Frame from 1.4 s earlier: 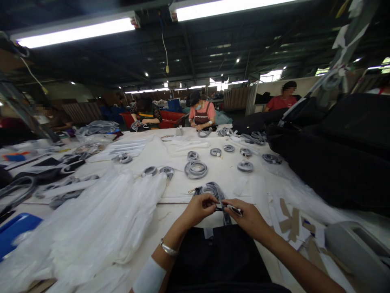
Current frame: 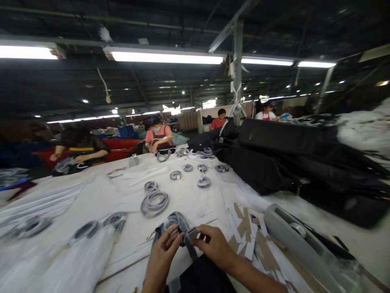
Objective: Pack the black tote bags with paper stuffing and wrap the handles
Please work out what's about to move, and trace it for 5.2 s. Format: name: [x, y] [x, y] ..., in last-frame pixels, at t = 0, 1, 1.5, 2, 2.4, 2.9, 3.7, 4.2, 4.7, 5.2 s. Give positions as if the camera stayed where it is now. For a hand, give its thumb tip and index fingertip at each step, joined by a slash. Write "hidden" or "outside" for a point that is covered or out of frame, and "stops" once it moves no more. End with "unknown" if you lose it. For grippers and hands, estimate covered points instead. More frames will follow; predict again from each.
wrapped charm on black strap: [191, 234] [190, 238] [188, 237] [188, 239] [190, 240] [192, 242] [190, 243] [191, 248] [190, 246] [189, 242]
right hand: [192, 243]/[189, 239] [191, 240]/[190, 238] [193, 243]/[187, 240] [193, 242]/[188, 243] [192, 244]/[189, 245] [194, 240]/[194, 241] [189, 250]/[190, 249] [194, 250]/[194, 247] [196, 232]/[197, 241] [191, 244]/[196, 236]

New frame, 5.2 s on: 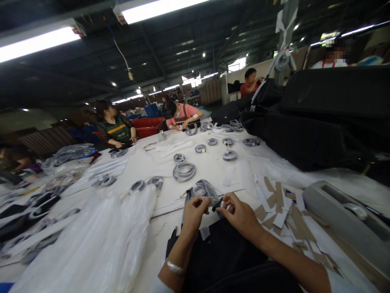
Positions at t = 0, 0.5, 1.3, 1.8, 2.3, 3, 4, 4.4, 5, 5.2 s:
wrapped charm on black strap: [216, 203] [215, 202] [213, 205] [226, 223] [241, 245] [241, 245] [230, 207] [207, 212] [210, 214] [211, 215]
left hand: [210, 197]/[209, 203] [212, 199]/[211, 203] [209, 200]/[208, 204] [246, 253]/[245, 248] [215, 227]/[217, 226] [224, 204]/[220, 216] [216, 230]/[218, 223] [218, 233]/[219, 224] [214, 229]/[214, 225] [212, 228]/[215, 223]
right hand: [219, 206]/[222, 200] [218, 209]/[221, 200] [224, 204]/[217, 197] [228, 211]/[216, 202] [235, 221]/[224, 225] [214, 197]/[217, 203] [229, 208]/[221, 207] [216, 212]/[214, 213] [220, 208]/[217, 211] [223, 212]/[219, 215]

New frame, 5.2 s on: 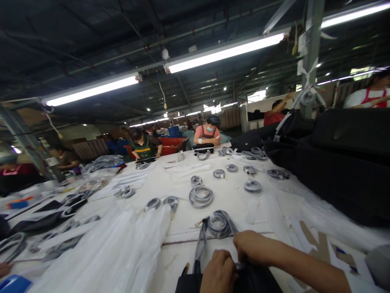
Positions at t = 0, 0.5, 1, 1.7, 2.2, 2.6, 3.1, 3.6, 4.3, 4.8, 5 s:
black tote bag with wrapped handles: [249, 281] [249, 281] [249, 281] [249, 281] [249, 281] [249, 281] outside outside outside outside outside
wrapped charm on black strap: [232, 258] [235, 262] [230, 267] hidden hidden [232, 266] hidden hidden hidden hidden hidden
brown paper hang tag: hidden hidden hidden hidden hidden hidden hidden hidden hidden [194, 252] [203, 254]
left hand: [232, 278]/[236, 271] [229, 273]/[233, 271] [234, 290]/[230, 274] [234, 281]/[230, 271] [227, 276]/[229, 272] [228, 275]/[230, 268] [196, 257]/[194, 275] [201, 259]/[195, 251] [175, 262]/[171, 261] [185, 230]/[180, 221] [201, 237]/[195, 222]
right hand: [247, 259]/[241, 262] [241, 263]/[233, 264] [235, 264]/[230, 267] [239, 273]/[241, 274] [226, 255]/[223, 259] [236, 273]/[229, 266] outside [201, 290]/[199, 289] [205, 285]/outside [202, 265]/[198, 236] [202, 268]/[201, 228]

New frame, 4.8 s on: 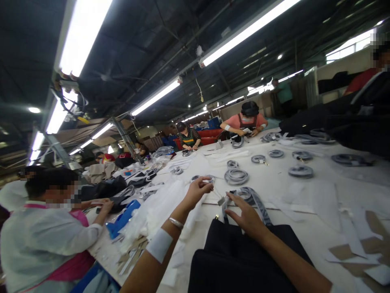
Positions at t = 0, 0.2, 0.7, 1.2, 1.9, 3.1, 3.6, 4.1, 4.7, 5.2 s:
brown paper hang tag: [222, 201] [227, 201] [241, 213] [232, 217] hidden [229, 223] [226, 211] stops
left hand: [214, 184]/[212, 182] [224, 186]/[222, 181] [223, 198]/[223, 198] [227, 215]/[228, 212] [225, 214]/[224, 216] [221, 216]/[220, 201] [230, 239]/[221, 201] [227, 225]/[217, 198] [223, 216]/[217, 198] [219, 208]/[220, 202]
right hand: [227, 210]/[226, 194] [226, 209]/[228, 189] [233, 199]/[233, 208] [231, 211]/[236, 225] [229, 215]/[232, 225] [228, 211]/[224, 206] [229, 208]/[223, 207] [227, 208]/[221, 200] [229, 210]/[226, 211] [227, 210]/[225, 212]

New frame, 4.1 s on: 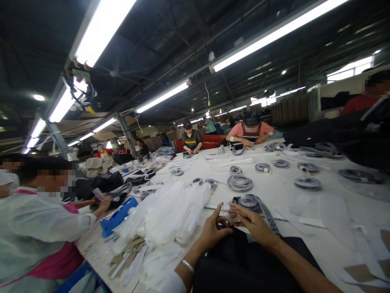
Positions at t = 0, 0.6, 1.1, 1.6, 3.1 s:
brown paper hang tag: [232, 215] [232, 215] [231, 215] [228, 219] [213, 244]
left hand: [234, 232]/[222, 202] [230, 222]/[222, 202] [225, 213]/[226, 206] [230, 216]/[228, 203] [210, 244]/[214, 237]
right hand: [235, 213]/[227, 204] [235, 216]/[231, 217] [234, 215]/[230, 217] [232, 220]/[231, 228] [236, 225]/[232, 228]

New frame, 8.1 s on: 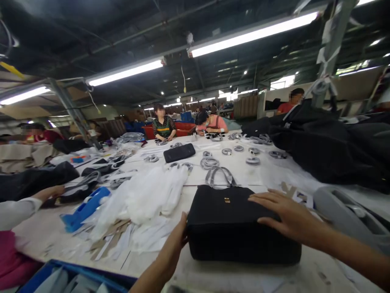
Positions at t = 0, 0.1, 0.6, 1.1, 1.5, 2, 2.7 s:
black tote bag with gold clasp: [235, 220] [235, 221] [237, 230] [242, 234] stops
wrapped charm on black strap: hidden hidden hidden hidden hidden [237, 179] [243, 166]
left hand: [187, 213]/[194, 211] [194, 215]/[190, 206] [212, 237]/[205, 209] [221, 203]/[224, 204] [231, 198]/[231, 196] [240, 182]/[239, 187] [231, 187]/[232, 189]
right hand: [259, 220]/[248, 204] [267, 226]/[256, 207] [272, 249]/[258, 226] [245, 191]/[241, 192] [235, 187]/[238, 188] [232, 175]/[234, 177] [241, 169]/[242, 173]

